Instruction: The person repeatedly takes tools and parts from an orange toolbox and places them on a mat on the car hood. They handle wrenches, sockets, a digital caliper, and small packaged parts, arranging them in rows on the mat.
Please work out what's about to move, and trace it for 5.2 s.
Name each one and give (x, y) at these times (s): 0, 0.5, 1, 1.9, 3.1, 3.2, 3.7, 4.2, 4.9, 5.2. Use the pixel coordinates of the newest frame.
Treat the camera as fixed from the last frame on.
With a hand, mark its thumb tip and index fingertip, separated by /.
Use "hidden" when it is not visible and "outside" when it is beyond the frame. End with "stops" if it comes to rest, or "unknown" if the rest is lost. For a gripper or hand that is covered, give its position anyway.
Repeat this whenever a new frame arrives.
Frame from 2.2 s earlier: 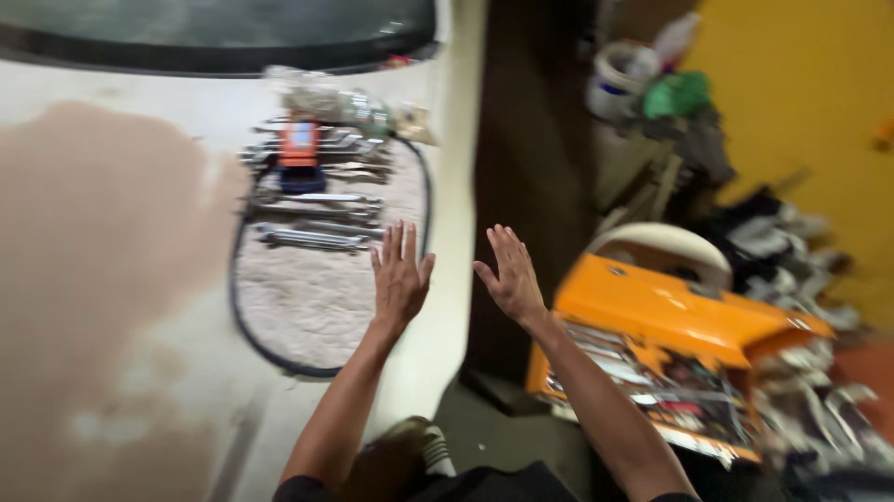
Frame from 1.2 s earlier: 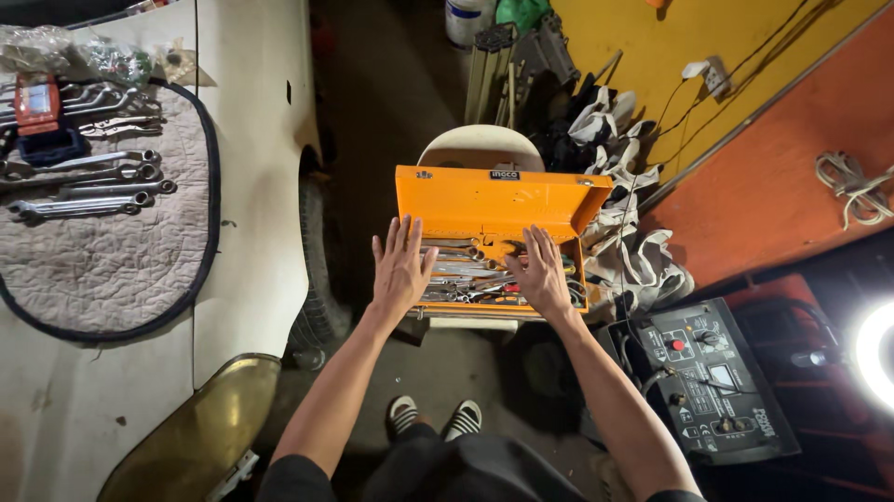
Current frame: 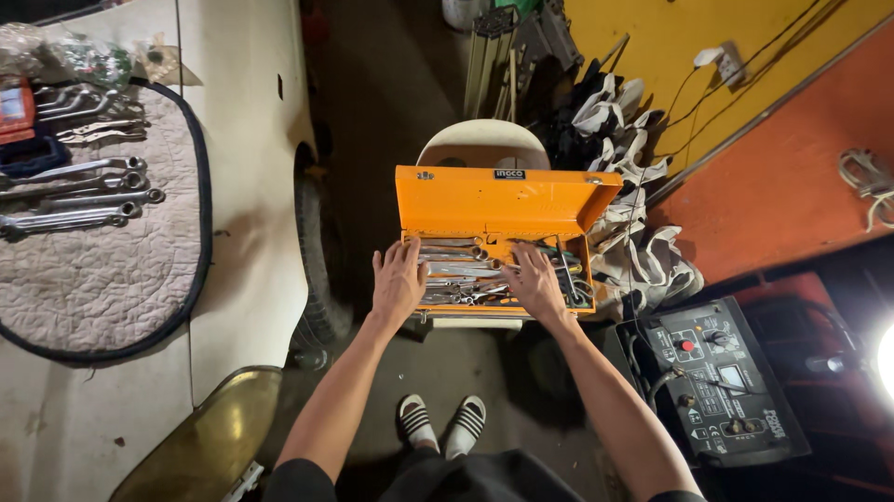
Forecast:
dark steel combination wrench: (450, 258) (450, 258) (445, 260) (454, 255) (459, 266) (456, 271) (453, 258) (385, 251) (151, 213) (107, 206)
left hand: (425, 265)/(416, 239) (420, 273)/(421, 261) (422, 268)/(424, 260) (430, 254)/(431, 249) (417, 241)/(424, 243) (415, 239)/(421, 242) (400, 253)/(404, 251) (330, 250)/(337, 247) (134, 233)/(131, 223) (91, 231)/(90, 221)
right hand: (505, 271)/(515, 246) (484, 280)/(489, 269) (472, 273)/(482, 257) (491, 263)/(490, 264) (500, 286)/(499, 292) (495, 296)/(497, 300) (507, 264)/(506, 250) (445, 261)/(443, 241) (218, 221)/(217, 202) (185, 214)/(179, 194)

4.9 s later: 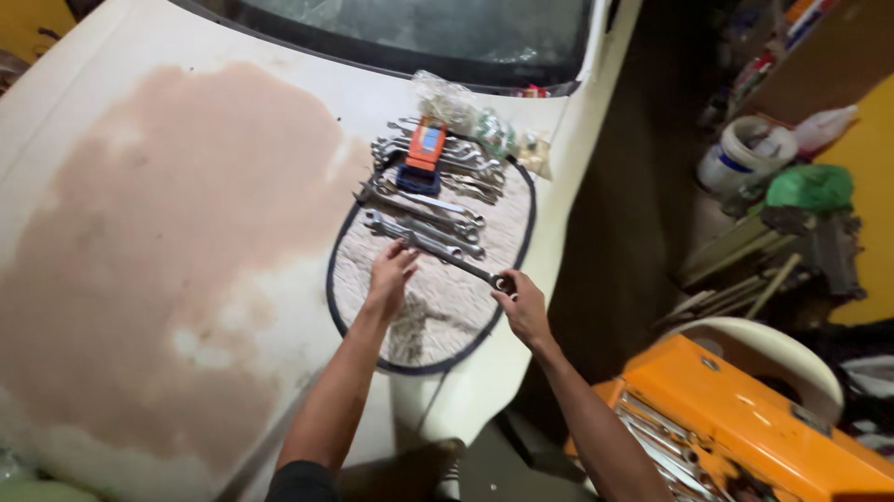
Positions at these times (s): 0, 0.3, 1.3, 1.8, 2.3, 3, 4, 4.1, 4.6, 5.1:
dark steel combination wrench: (454, 261) (421, 234) (409, 226) stops
large silver combination wrench: (639, 450) (639, 450) (639, 450) (639, 450) (639, 450) (639, 450) (639, 450) (639, 450) (632, 445) (667, 448)
left hand: (407, 252)/(406, 240) (375, 229)/(376, 219) (389, 244)/(383, 227) (550, 306)/(541, 271) (712, 447)/(708, 401) (703, 456)/(704, 418) (606, 423)/(600, 422) (605, 421)/(607, 414) (593, 423)/(594, 421) (596, 411)/(593, 409)
right hand: (491, 292)/(500, 275) (460, 265)/(467, 246) (463, 271)/(468, 249) (590, 342)/(610, 317) (775, 501)/(805, 482) outside (655, 445)/(654, 443) (653, 442)/(653, 438) (658, 437)/(654, 437) (712, 489)/(705, 477)

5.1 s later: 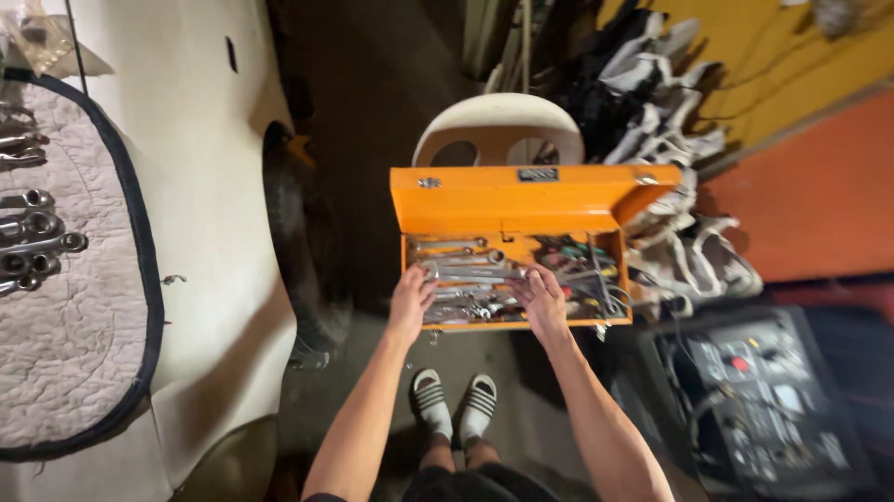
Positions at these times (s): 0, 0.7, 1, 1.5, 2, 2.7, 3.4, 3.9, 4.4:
large silver combination wrench: (474, 273) (517, 315) (517, 320) (450, 294) (212, 282) outside outside outside outside
left hand: (415, 274)/(421, 269) (420, 293)/(446, 281) (422, 299)/(446, 286) (367, 292)/(373, 272) (166, 294)/(162, 269) outside outside outside (31, 258)/outside
right hand: (535, 275)/(529, 267) (602, 316)/(578, 303) (603, 316)/(578, 304) (518, 286)/(517, 259) (315, 262)/(312, 237) (91, 242)/(80, 218) (81, 224)/(72, 204) (95, 224)/(77, 202) (133, 248)/(129, 200)

